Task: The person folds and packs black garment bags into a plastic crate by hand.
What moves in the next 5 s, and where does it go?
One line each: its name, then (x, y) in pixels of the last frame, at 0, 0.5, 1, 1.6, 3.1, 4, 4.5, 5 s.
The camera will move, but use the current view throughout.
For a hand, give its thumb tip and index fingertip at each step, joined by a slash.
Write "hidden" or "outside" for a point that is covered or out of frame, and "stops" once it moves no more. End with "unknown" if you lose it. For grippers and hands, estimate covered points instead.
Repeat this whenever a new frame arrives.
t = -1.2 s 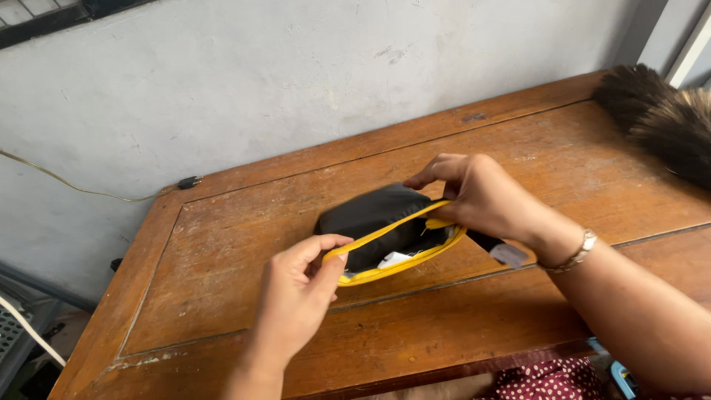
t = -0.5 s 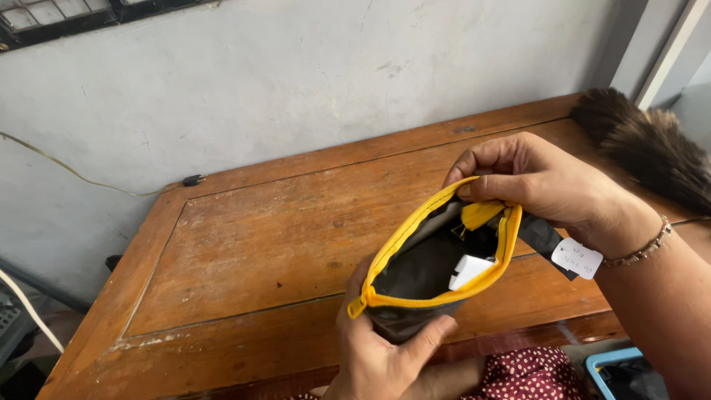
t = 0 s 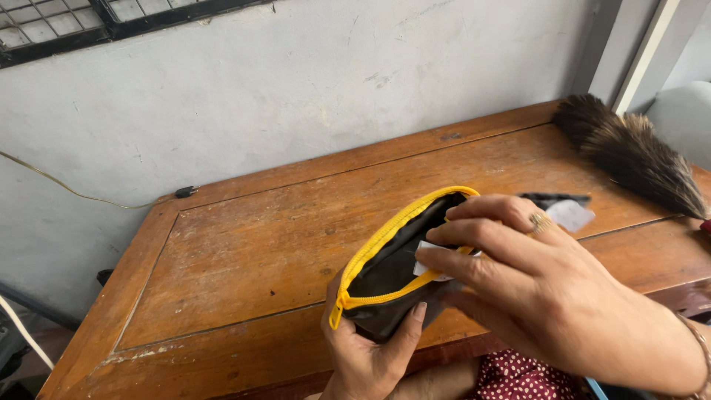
black bag with yellow zipper: (400, 278) (415, 299) (415, 308) (418, 288) (399, 284) (399, 281) (396, 284) (476, 303)
left hand: (419, 311)/(376, 268) (398, 317)/(392, 275) (379, 310)/(382, 285) (374, 282)/(379, 268) (324, 224)/(326, 234) (415, 295)/(397, 244) (368, 295)/(330, 289) (495, 358)/(431, 307)
right hand: (444, 312)/(423, 265) (437, 307)/(443, 305) (424, 300)/(439, 292) (387, 340)/(392, 265) (421, 229)/(421, 199) (399, 319)/(404, 246) (425, 289)/(450, 264) (568, 335)/(551, 285)

